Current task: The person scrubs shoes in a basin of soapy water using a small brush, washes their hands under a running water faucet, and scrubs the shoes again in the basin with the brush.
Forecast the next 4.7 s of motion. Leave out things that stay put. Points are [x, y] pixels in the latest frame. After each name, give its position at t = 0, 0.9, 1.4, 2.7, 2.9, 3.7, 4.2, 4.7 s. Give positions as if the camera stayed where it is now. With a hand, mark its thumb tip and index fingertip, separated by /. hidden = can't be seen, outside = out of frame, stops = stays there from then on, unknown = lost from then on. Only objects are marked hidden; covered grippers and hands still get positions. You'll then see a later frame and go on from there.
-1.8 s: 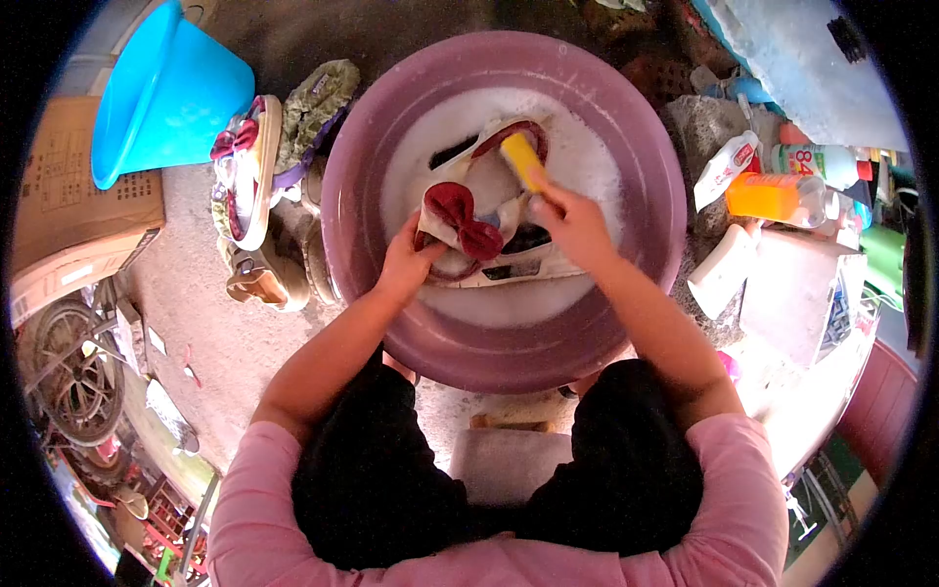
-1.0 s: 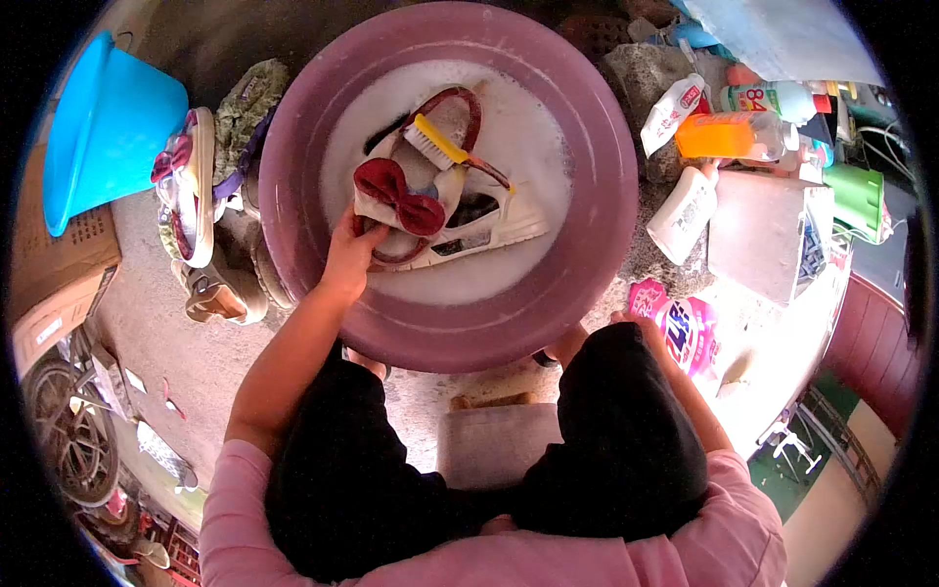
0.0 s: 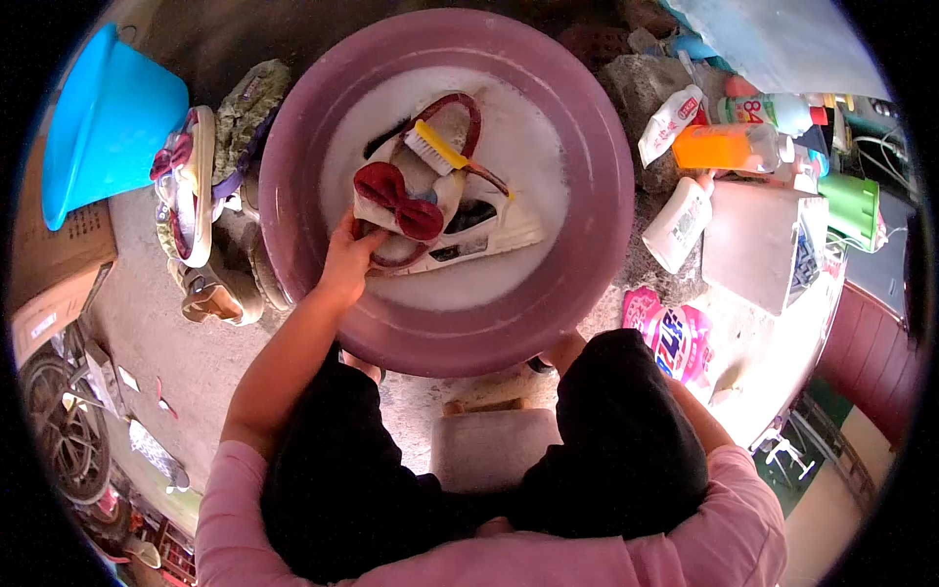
yellow scrub brush: [440, 148] [440, 148] [440, 148] [460, 116] [413, 166] [412, 188] [452, 127] [450, 131]
right hand: [613, 363]/[603, 354] [633, 373]/[627, 369] [635, 381]/[628, 372] [475, 150]/[461, 121] [445, 191]/[430, 166] [429, 195]/[415, 171] [464, 149]/[457, 132] [472, 156]/[463, 126]

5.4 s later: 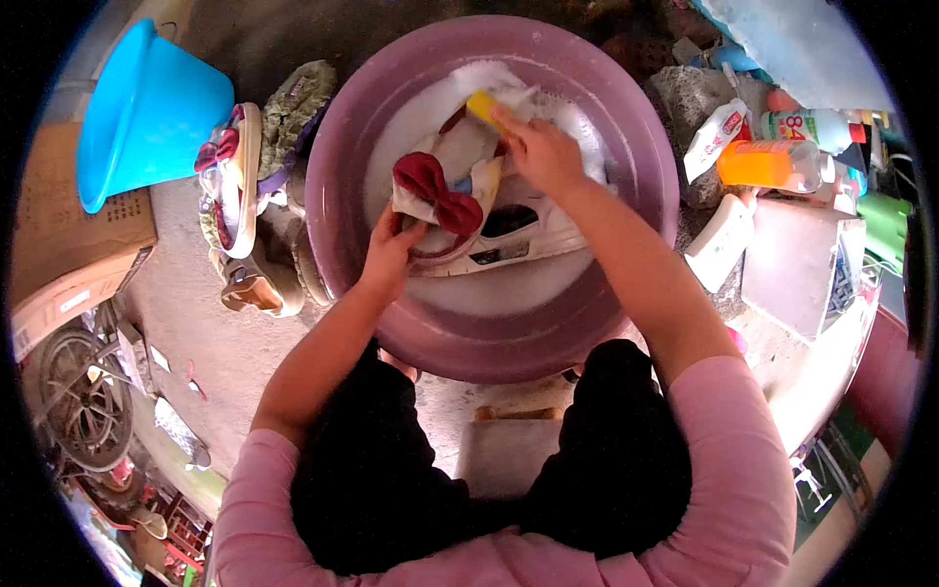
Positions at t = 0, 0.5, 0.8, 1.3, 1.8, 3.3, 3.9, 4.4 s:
yellow scrub brush: [489, 112] [480, 119] [491, 117] [493, 122] [465, 158] [459, 146] [463, 184] [503, 125]
right hand: [511, 139]/[495, 116] [492, 150]/[484, 137] [506, 148]/[493, 125] [503, 156]/[495, 137] [480, 187]/[469, 161] [485, 175]/[476, 161] [480, 206]/[473, 179] [516, 155]/[505, 125]

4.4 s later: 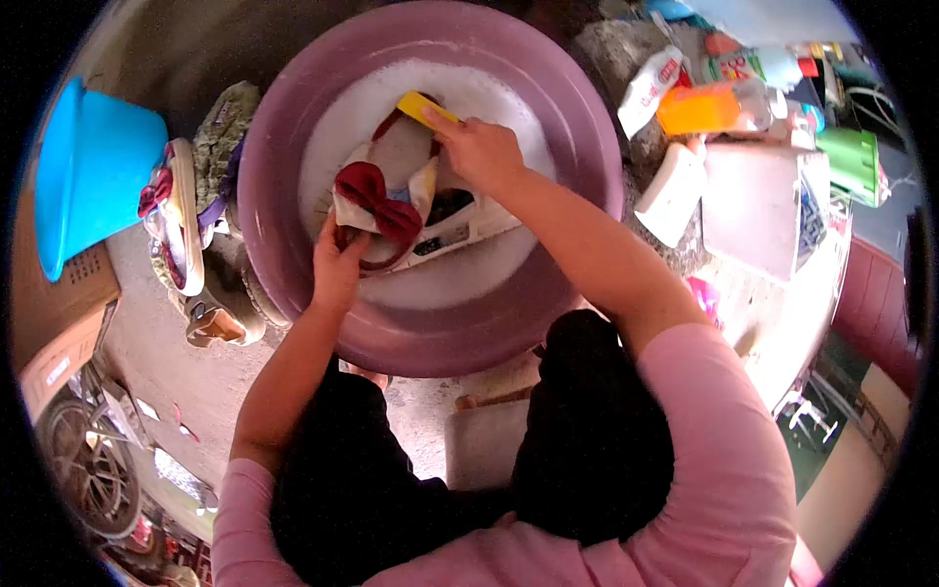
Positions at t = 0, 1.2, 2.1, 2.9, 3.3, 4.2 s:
cream slipper with red bow: [390, 183] [395, 165] [381, 161] [384, 152] [385, 163] [388, 189]
yellow scrub brush: [425, 112] [414, 131] [413, 171] [386, 163] [396, 154] [480, 116]
left hand: [366, 234]/[351, 203] [415, 255]/[394, 178] [401, 238]/[377, 181] [405, 223]/[380, 186] [404, 228]/[381, 188] [381, 223]/[352, 198]
right hand: [441, 140]/[425, 112] [430, 171]/[413, 142] [438, 197]/[426, 170] [410, 200]/[386, 176] [425, 175]/[409, 153] [497, 154]/[496, 127]

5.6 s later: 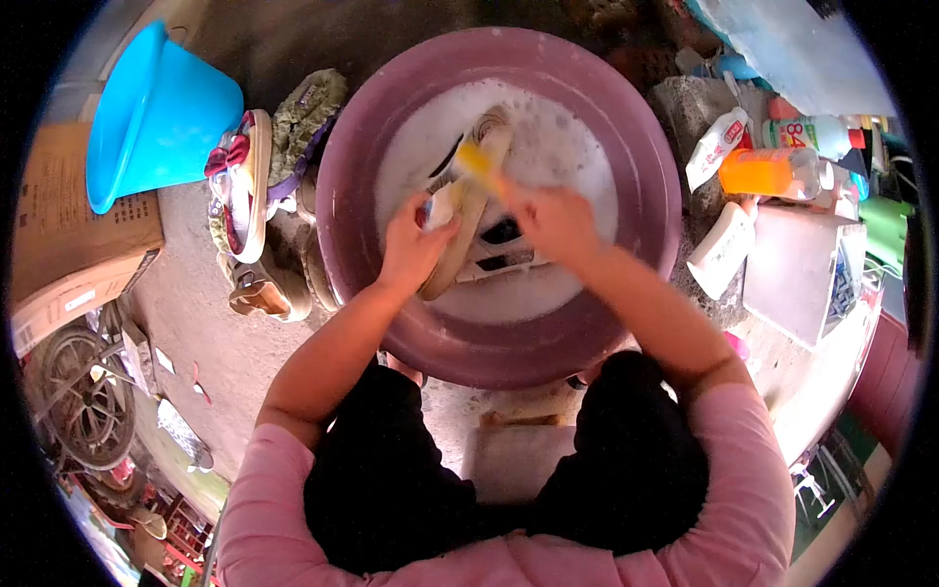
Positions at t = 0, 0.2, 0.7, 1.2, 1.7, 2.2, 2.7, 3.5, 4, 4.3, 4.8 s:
cream slipper with red bow: [465, 210] [466, 213] [470, 220] [485, 222] [464, 214] [457, 206] [463, 210] [472, 217] [474, 224] [481, 220] [475, 226]
yellow scrub brush: [477, 163] [484, 131] [477, 211] [491, 201] [476, 203] [557, 162] [528, 188] [460, 249] [520, 171] [456, 273] [477, 226]
left hand: [457, 221]/[435, 204] [454, 218]/[430, 196] [462, 220]/[438, 211] [475, 233]/[453, 217] [452, 219]/[429, 203] [438, 208]/[423, 203] [423, 183]/[443, 204] [438, 192]/[455, 206] [447, 198]/[457, 208] [442, 192]/[460, 210] [439, 193]/[459, 207]
right hand: [512, 206]/[497, 179] [506, 186]/[491, 153] [504, 250]/[485, 221] [520, 242]/[503, 214] [506, 242]/[491, 209] [567, 186]/[568, 174] [499, 270]/[478, 243] [509, 258]/[497, 233] [546, 205]/[540, 184] [500, 287]/[488, 265] [512, 257]/[505, 231]

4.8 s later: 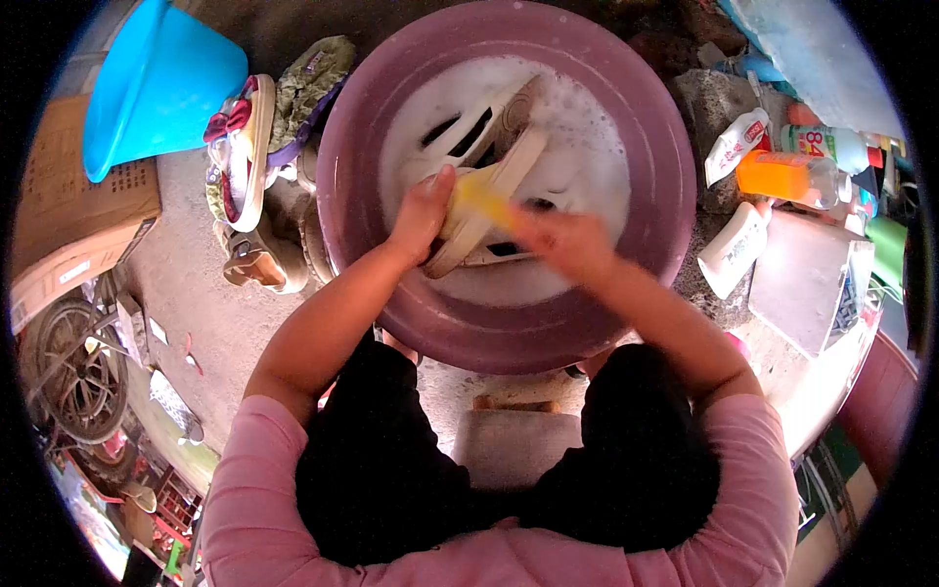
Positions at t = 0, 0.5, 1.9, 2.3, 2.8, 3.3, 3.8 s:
cream slipper with red bow: [483, 203] [490, 213] [483, 232] [484, 233] [483, 222] hidden hidden
yellow scrub brush: [486, 203] [540, 156] [496, 219] [494, 221] [471, 246] hidden hidden
left hand: [447, 166]/[467, 183] [472, 175]/[476, 188] [464, 264]/[467, 197] [476, 246]/[475, 204] [473, 240]/[472, 198] [462, 264]/[460, 200] [473, 249]/[459, 182]
right hand: [520, 238]/[514, 210] [562, 184]/[559, 160] [516, 207]/[538, 208] [515, 203]/[534, 204] [491, 228]/[514, 227] [517, 186]/[525, 187] [543, 188]/[558, 199]

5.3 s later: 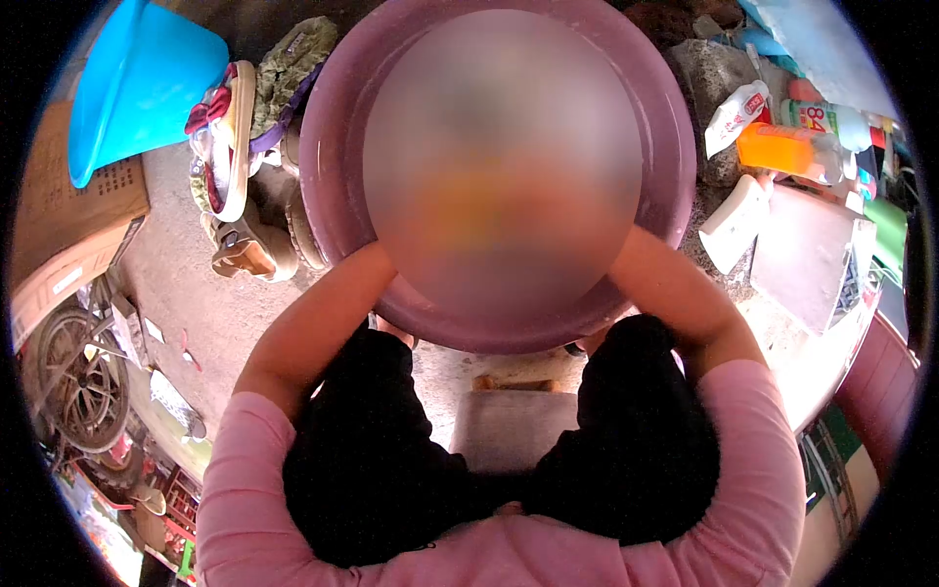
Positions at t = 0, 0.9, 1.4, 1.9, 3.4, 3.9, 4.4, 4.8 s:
yellow scrub brush: hidden hidden hidden [500, 179] [522, 146] [484, 188] [500, 174] [482, 188]
left hand: [466, 235]/[464, 163] [473, 218]/[457, 150] [477, 228]/[455, 140] [473, 226]/[453, 138] [471, 220]/[450, 138] [478, 210]/[470, 160] [470, 228]/[452, 142] [472, 226]/[455, 140]
right hand: [492, 199]/[512, 195] [494, 195]/[517, 197] [489, 198]/[506, 196] [516, 172]/[531, 174] [505, 174]/[525, 183] [507, 175]/[528, 181] [519, 166]/[532, 171] [516, 172]/[531, 176]

